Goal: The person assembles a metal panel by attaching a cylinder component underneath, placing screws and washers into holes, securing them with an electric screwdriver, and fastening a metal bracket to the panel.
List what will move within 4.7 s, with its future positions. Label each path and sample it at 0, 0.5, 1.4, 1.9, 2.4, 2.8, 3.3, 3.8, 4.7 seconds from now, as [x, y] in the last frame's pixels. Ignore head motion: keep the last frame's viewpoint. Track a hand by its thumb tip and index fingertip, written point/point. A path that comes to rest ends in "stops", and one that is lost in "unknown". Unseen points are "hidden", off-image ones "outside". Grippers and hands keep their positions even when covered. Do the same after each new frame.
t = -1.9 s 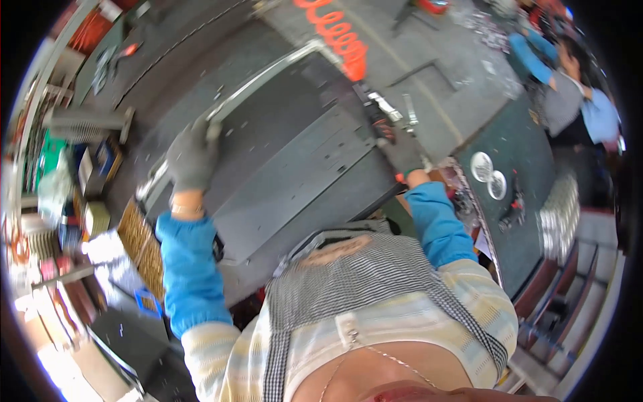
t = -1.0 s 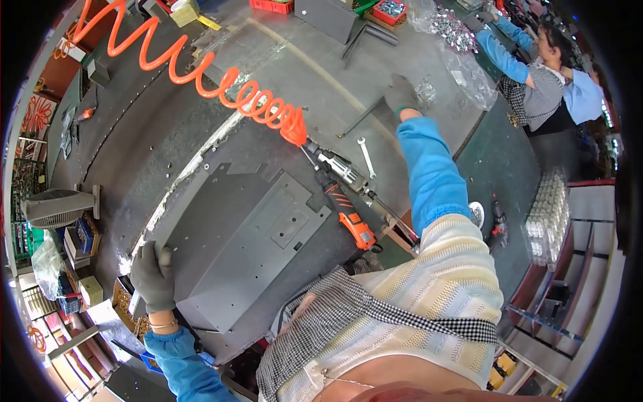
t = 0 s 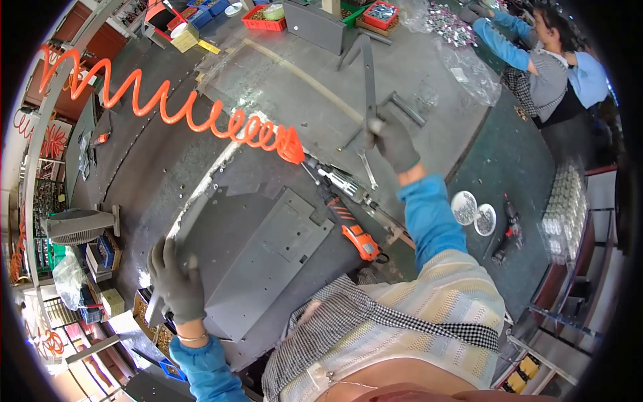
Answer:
gray metal panel with attached cylinder: [251, 256] [251, 256] [251, 256] [237, 246] [201, 212] [229, 245] [246, 256] stops
L-shaped gray metal bracket: [367, 62] [255, 224] [285, 295] [263, 299] [251, 298] [280, 314] [298, 321] [285, 343] [297, 300]
left hand: [193, 252]/[170, 240] [302, 266]/[298, 249] [255, 298]/[241, 276] [176, 279]/[164, 265] [168, 283]/[155, 283] [222, 322]/[221, 322] [256, 324]/[253, 322] [278, 333]/[272, 331] [280, 295]/[282, 285]
right hand: [370, 123]/[365, 119] [313, 286]/[309, 274] [290, 301]/[274, 286] [270, 293]/[262, 281] [273, 299]/[263, 288] [291, 309]/[286, 306] [312, 316]/[309, 317] [294, 321]/[291, 322] [314, 315]/[295, 311]

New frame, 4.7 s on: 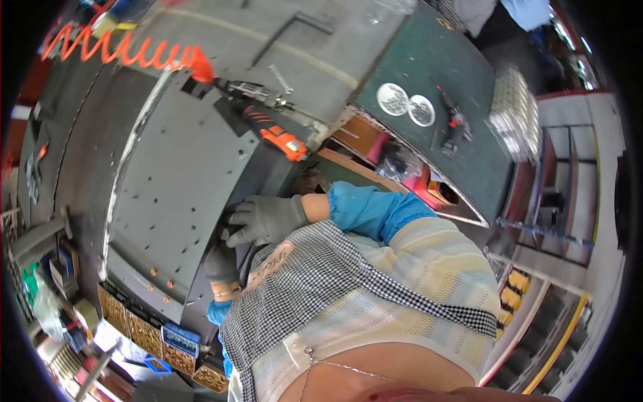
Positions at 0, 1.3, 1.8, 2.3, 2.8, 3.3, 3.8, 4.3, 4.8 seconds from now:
gray metal panel with attached cylinder: [176, 191] [176, 191] [176, 191] [176, 191] [176, 191] [176, 191] [176, 191] [176, 191] [180, 208]
L-shaped gray metal bracket: [227, 219] [267, 180] [241, 214] [222, 248] [233, 246] [236, 240] stops
left hand: [220, 232]/[219, 221] [217, 368]/[209, 373] [213, 376]/[211, 378] [217, 387]/[212, 384] [212, 370]/[203, 364] [227, 261]/[219, 250] [222, 239]/[230, 238] [227, 230]/[231, 224] [218, 245]/[219, 232]
right hand: [255, 239]/[232, 237] [235, 179]/[220, 180] [219, 193]/[206, 202] [200, 228]/[194, 241] [221, 232]/[215, 235] [250, 257]/[239, 246] [265, 252]/[249, 251] [246, 250]/[231, 242] [240, 259]/[235, 243]

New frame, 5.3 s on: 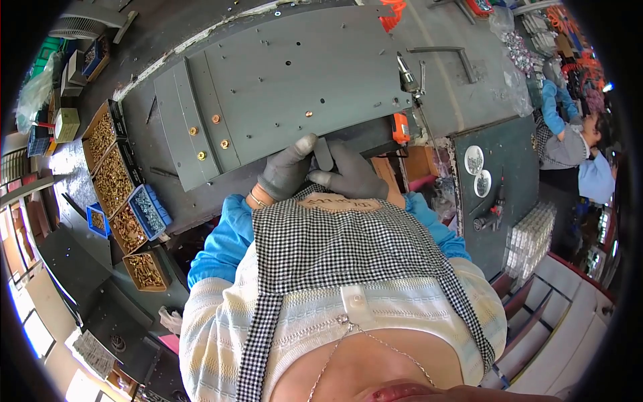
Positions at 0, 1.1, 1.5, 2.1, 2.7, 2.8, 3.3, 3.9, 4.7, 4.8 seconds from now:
gray metal panel with attached cylinder: [281, 92] [292, 68] [287, 69] [283, 83] [284, 84] [283, 80] [286, 75] [289, 67] [281, 70] [279, 75]
L-shaped gray metal bracket: [323, 155] [300, 154] [301, 152] [322, 150] [325, 152] [319, 153] [300, 152] [302, 149] [308, 148] [310, 148]
brass bolt: [309, 114] [290, 112] [291, 112] [310, 111] [314, 111] [308, 113] [291, 113] [293, 111] [296, 113] hidden
left hand: [312, 138]/[323, 130] [283, 128]/[298, 118] [280, 128]/[296, 120] [302, 130]/[323, 129] [304, 129]/[324, 127] [300, 131]/[319, 129] [281, 129]/[299, 124] [280, 124]/[300, 122] [287, 125]/[305, 119] [289, 126]/[306, 118]
right hand: [315, 175]/[316, 154] [478, 172]/[477, 171] [492, 164]/[492, 165] [326, 113]/[325, 109] [344, 113]/[337, 100] [384, 96]/[380, 83] [483, 167]/[484, 162] [471, 154]/[469, 151] [325, 110]/[319, 100] [309, 114]/[306, 108]

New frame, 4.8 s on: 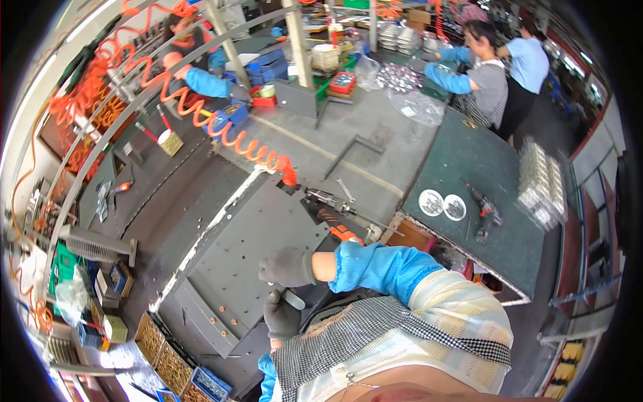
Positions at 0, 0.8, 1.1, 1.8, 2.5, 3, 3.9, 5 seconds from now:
L-shaped gray metal bracket: [293, 299] [293, 300] [293, 302] [287, 304] [290, 305] [282, 311] [300, 298] [289, 305]
left hand: [270, 294]/[279, 282] [272, 294]/[280, 282] [270, 295]/[279, 282] [264, 295]/[270, 286] [265, 298]/[271, 289] [244, 311]/[250, 306] [283, 293]/[292, 281] [265, 300]/[274, 288]
right hand: [275, 280]/[272, 277] [274, 285]/[273, 283] [274, 285]/[272, 281] [266, 291]/[264, 281] [265, 291]/[272, 275] [257, 298]/[256, 282] [278, 278]/[256, 274] [260, 292]/[258, 283]

